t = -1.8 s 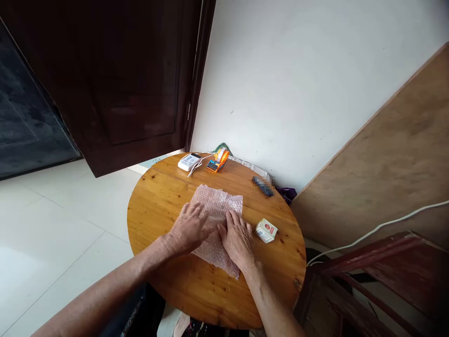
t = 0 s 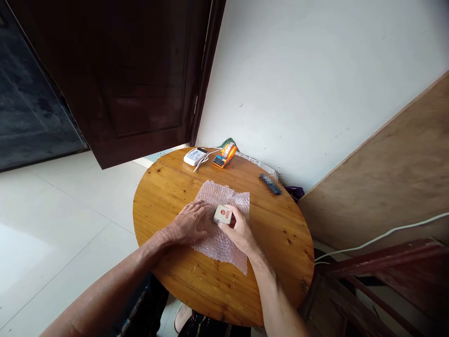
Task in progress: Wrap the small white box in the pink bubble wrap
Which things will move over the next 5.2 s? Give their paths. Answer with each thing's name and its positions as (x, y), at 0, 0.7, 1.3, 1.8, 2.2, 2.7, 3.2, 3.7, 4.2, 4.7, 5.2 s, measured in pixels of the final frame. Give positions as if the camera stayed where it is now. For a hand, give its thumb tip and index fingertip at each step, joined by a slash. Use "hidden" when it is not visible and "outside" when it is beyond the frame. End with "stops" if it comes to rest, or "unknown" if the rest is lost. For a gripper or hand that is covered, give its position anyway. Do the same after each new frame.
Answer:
pink bubble wrap sheet: (220, 224) (217, 226) (217, 225) (228, 210) (223, 209) (224, 209) (222, 209) (225, 212) (220, 206) (214, 205) (217, 203)
left hand: (204, 234)/(211, 207) (204, 233)/(213, 207) (200, 249)/(203, 252) (214, 206)/(215, 206) (217, 211)/(214, 204) (215, 212)/(217, 210) (212, 213)/(213, 212) (212, 214)/(217, 210) (215, 213)/(219, 210) (197, 206)/(192, 202) (208, 210)/(207, 213)

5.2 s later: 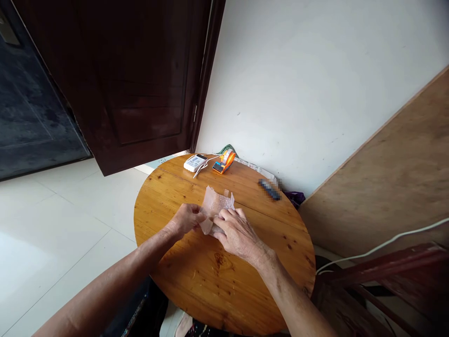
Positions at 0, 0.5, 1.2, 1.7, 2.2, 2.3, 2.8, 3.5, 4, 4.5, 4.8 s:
pink bubble wrap sheet: (216, 209) (232, 221) (230, 222) (227, 218) (223, 215) (225, 216) (224, 215) (224, 219) (225, 217) (226, 222) (224, 233)
left hand: (207, 216)/(206, 219) (217, 229)/(217, 234) (223, 228)/(225, 229) (227, 230)/(227, 230) (228, 231)/(224, 215) (225, 231)/(225, 215) (227, 231)/(225, 214) (222, 234)/(228, 219) (223, 234)/(230, 231) (221, 231)/(217, 218) (219, 235)/(223, 218)
right hand: (216, 232)/(214, 225) (238, 230)/(236, 212) (234, 228)/(239, 214) (229, 216)/(233, 212) (232, 227)/(229, 211) (232, 228)/(229, 210) (234, 230)/(227, 206) (226, 207)/(230, 206) (227, 207)/(228, 206) (231, 220)/(232, 222) (230, 237)/(225, 235)

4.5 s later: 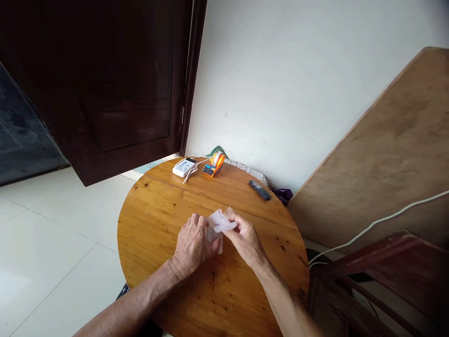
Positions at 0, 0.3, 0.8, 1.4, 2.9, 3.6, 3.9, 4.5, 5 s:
pink bubble wrap sheet: (218, 229) (216, 241) (216, 236) (216, 235) (211, 236) stops
left hand: (213, 238)/(208, 225) (212, 243)/(215, 224) (215, 232)/(213, 233) (220, 232)/(212, 210) (215, 229)/(209, 208) stops
right hand: (223, 227)/(224, 228) (223, 245)/(217, 244) (221, 231)/(221, 234) (221, 225)/(215, 224) (218, 226)/(216, 213) (218, 212)/(218, 204) (216, 219)/(211, 214) (220, 219)/(215, 215) (221, 232)/(209, 222)

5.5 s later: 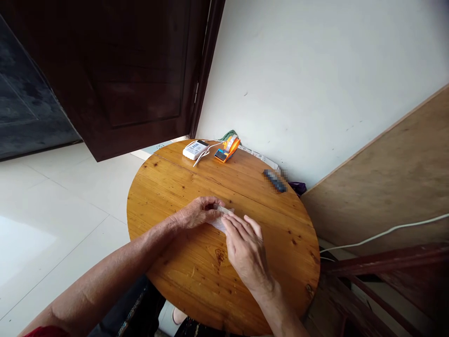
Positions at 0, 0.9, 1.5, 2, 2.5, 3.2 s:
left hand: (228, 213)/(225, 210) (226, 212)/(226, 206) (216, 209)/(215, 206) (223, 227)/(225, 214) (220, 219)/(223, 214) (218, 218)/(224, 210)
right hand: (232, 229)/(220, 218) (241, 223)/(233, 218) (238, 217)/(232, 207) (228, 201)/(226, 196) (226, 208)/(222, 211) (225, 218)/(220, 214)

